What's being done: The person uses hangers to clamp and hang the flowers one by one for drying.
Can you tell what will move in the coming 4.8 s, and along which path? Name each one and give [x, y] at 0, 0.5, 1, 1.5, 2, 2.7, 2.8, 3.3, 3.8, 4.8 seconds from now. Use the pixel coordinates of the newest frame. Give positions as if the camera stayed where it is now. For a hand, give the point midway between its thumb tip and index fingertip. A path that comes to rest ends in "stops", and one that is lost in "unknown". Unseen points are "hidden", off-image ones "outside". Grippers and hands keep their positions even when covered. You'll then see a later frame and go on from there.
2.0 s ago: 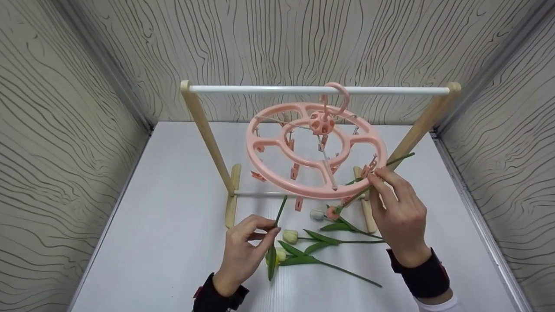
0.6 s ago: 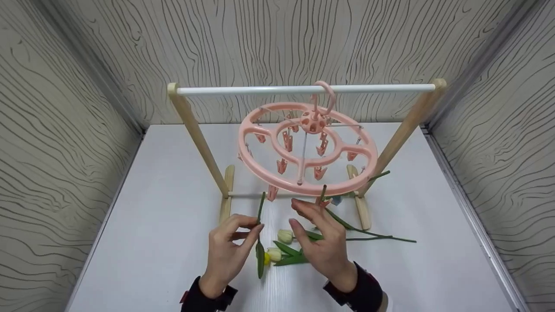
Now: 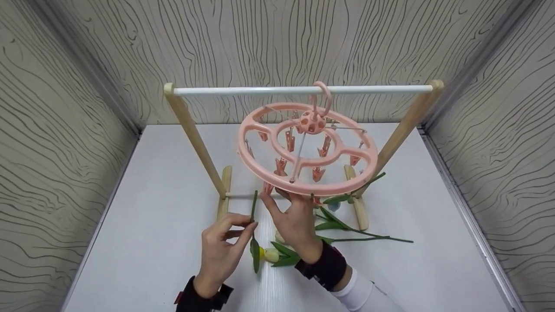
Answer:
yellow tulip: [253, 234] [251, 231] [252, 226] [261, 217] [275, 212] [286, 214] [286, 214] [289, 213] [291, 214] [251, 167]
left hand: [263, 230] [261, 229] [262, 224] [271, 214] [285, 213] [296, 214] [297, 214] [299, 213] [289, 220] [279, 238]
right hand: [275, 189] [276, 187] [282, 199] [294, 200] [298, 207] [300, 212] [300, 212] [304, 214] [304, 213] [319, 244]

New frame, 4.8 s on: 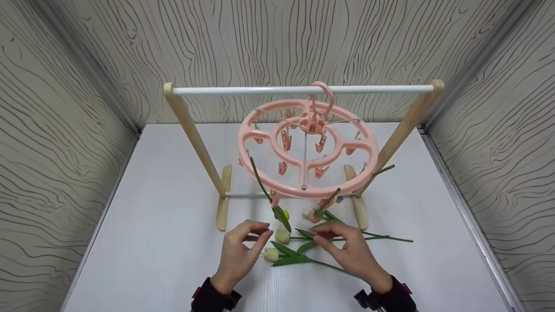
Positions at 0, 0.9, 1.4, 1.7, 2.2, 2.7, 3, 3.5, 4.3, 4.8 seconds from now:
cream white tulip: [306, 259] [306, 259] [303, 259] [298, 258] [286, 257] [280, 257] [284, 258] [296, 249] [302, 244] [301, 242]
left hand: [279, 238] [293, 257] [305, 264] [316, 268] [321, 267] [315, 264] [317, 263] [317, 258] [327, 250] [318, 242]
right hand: [319, 243] [352, 282] [350, 279] [348, 278] [337, 270] [330, 268] [331, 264] [346, 244] [339, 240] [358, 224]

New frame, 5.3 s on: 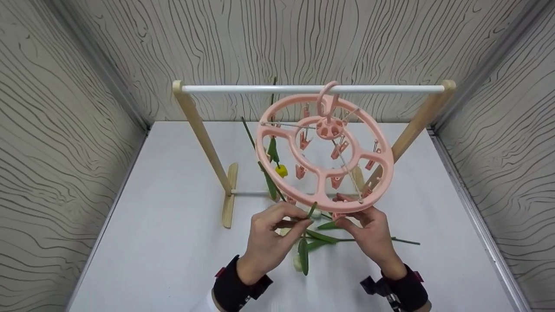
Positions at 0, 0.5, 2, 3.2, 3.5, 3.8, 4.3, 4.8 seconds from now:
cream white tulip: [304, 237] [304, 233] [306, 234] [309, 226] [309, 227] [313, 226] [319, 224] [323, 223]
pale blue-white tulip: [333, 224] [333, 224] [333, 224] [333, 224] [333, 224] [358, 231] stops
left hand: [317, 227] [318, 224] [317, 224] [311, 215] stops
right hand: [344, 216] [337, 220] [318, 219] [340, 237] [353, 235] [363, 237] [369, 242] [363, 242]

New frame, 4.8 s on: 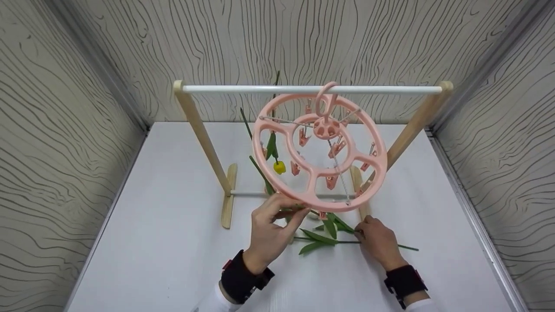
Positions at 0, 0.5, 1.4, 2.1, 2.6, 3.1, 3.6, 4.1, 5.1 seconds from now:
cream white tulip: [323, 219] [339, 219] stops
pale blue-white tulip: [357, 232] [367, 236] [371, 256] [337, 268] [323, 267] [322, 266] [314, 260] [313, 264] [309, 272]
left hand: [314, 215] [315, 225] [327, 264] [331, 268] [324, 266] [320, 262] [312, 258] [323, 260] [326, 253]
right hand: [362, 242] [372, 245] [380, 263] [343, 269] [331, 265] [334, 261] [354, 259] [349, 257] [347, 246]

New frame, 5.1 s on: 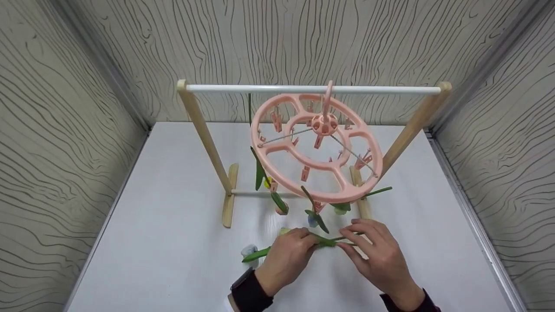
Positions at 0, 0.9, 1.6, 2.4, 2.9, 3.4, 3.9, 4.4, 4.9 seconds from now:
left hand: [325, 252] [317, 250] [318, 250] [321, 253] [318, 252] [315, 250] stops
right hand: [346, 244] [378, 185] [364, 169] [361, 172] [361, 182] [365, 194] [361, 206] [356, 208] [366, 195]

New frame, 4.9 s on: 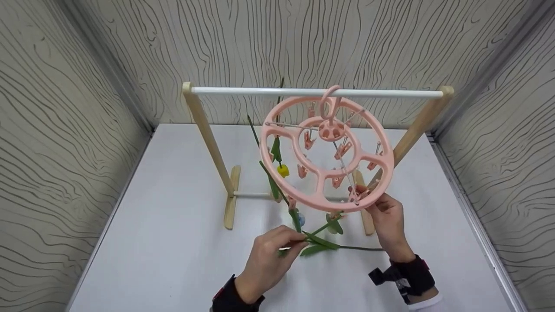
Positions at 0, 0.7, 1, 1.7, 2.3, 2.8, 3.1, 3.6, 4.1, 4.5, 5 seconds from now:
pink round clip hanger: [327, 153] [325, 153] [322, 154] [323, 158] [323, 162] [320, 164] [323, 165] [322, 165] [322, 161] [318, 158] [318, 158]
pale blue-white tulip: [300, 241] [300, 240] [300, 243] [300, 242] [297, 236] [294, 234] [294, 231] [297, 231] [295, 228] [291, 225] [284, 221]
left hand: [314, 250] [316, 249] [318, 251] [316, 247] [310, 240] [305, 236] [304, 234] [307, 234] [306, 231] [300, 228] [291, 223]
right hand: [368, 198] [368, 201] [363, 211] [345, 232] [327, 236] [318, 238] [313, 236] [310, 235] [311, 234] [323, 242] [339, 251]

